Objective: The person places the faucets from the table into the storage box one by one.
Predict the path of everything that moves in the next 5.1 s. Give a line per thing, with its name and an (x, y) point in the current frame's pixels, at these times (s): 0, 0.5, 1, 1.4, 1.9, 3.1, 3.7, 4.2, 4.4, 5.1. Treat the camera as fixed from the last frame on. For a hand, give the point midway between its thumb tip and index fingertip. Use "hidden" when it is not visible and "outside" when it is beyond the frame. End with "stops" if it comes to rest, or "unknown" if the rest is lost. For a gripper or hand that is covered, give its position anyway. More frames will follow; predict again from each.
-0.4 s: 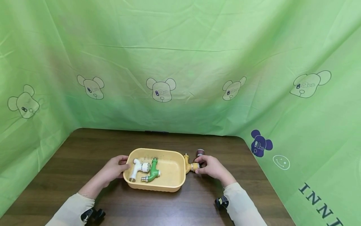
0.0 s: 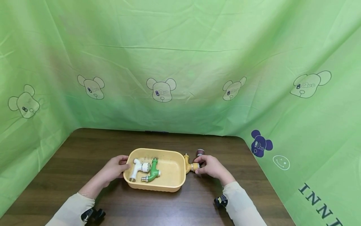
yellow faucet: (189, 166) (189, 167) (189, 166) (189, 166) (191, 165) (195, 156) (196, 154) (195, 153) (195, 153) (191, 152)
right hand: (205, 168) (205, 168) (205, 168) (205, 168) (207, 165) (212, 158) (212, 156) (212, 156) (211, 156) (208, 155)

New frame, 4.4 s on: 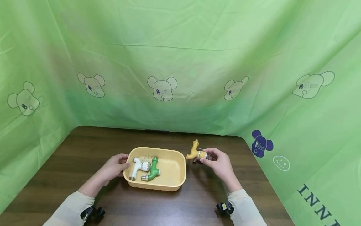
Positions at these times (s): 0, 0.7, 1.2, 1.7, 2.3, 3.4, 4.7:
yellow faucet: (195, 153) (192, 152) (189, 153) (186, 154) (183, 156) (177, 158) (172, 162)
right hand: (212, 156) (208, 155) (206, 156) (203, 157) (200, 158) (195, 160) (190, 163)

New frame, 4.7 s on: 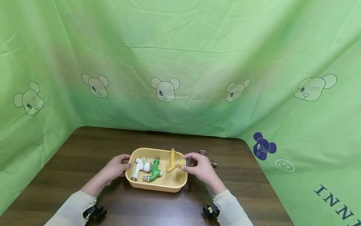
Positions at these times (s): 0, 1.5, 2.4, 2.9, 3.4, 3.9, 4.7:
yellow faucet: (174, 163) (171, 165) (170, 167) (169, 168) stops
right hand: (191, 164) (188, 166) (186, 168) (185, 168) stops

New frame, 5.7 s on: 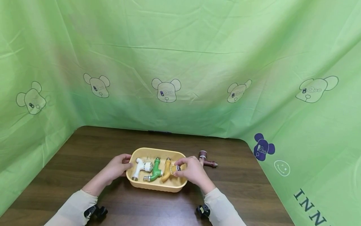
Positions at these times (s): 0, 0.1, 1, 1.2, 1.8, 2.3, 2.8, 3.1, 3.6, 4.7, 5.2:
right hand: (184, 170) (184, 169) (184, 171) (185, 172) (184, 173) (184, 174) (184, 174) (184, 174) (185, 169) (193, 162) (194, 163)

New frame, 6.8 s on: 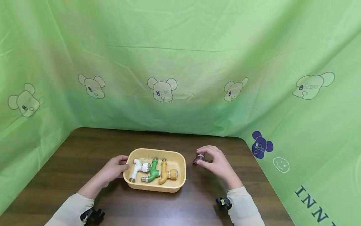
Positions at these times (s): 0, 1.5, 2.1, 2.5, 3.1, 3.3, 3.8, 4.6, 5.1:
right hand: (206, 157) (216, 156) (218, 156) (221, 156) (221, 157) (221, 158) (221, 160) (220, 162) (219, 162)

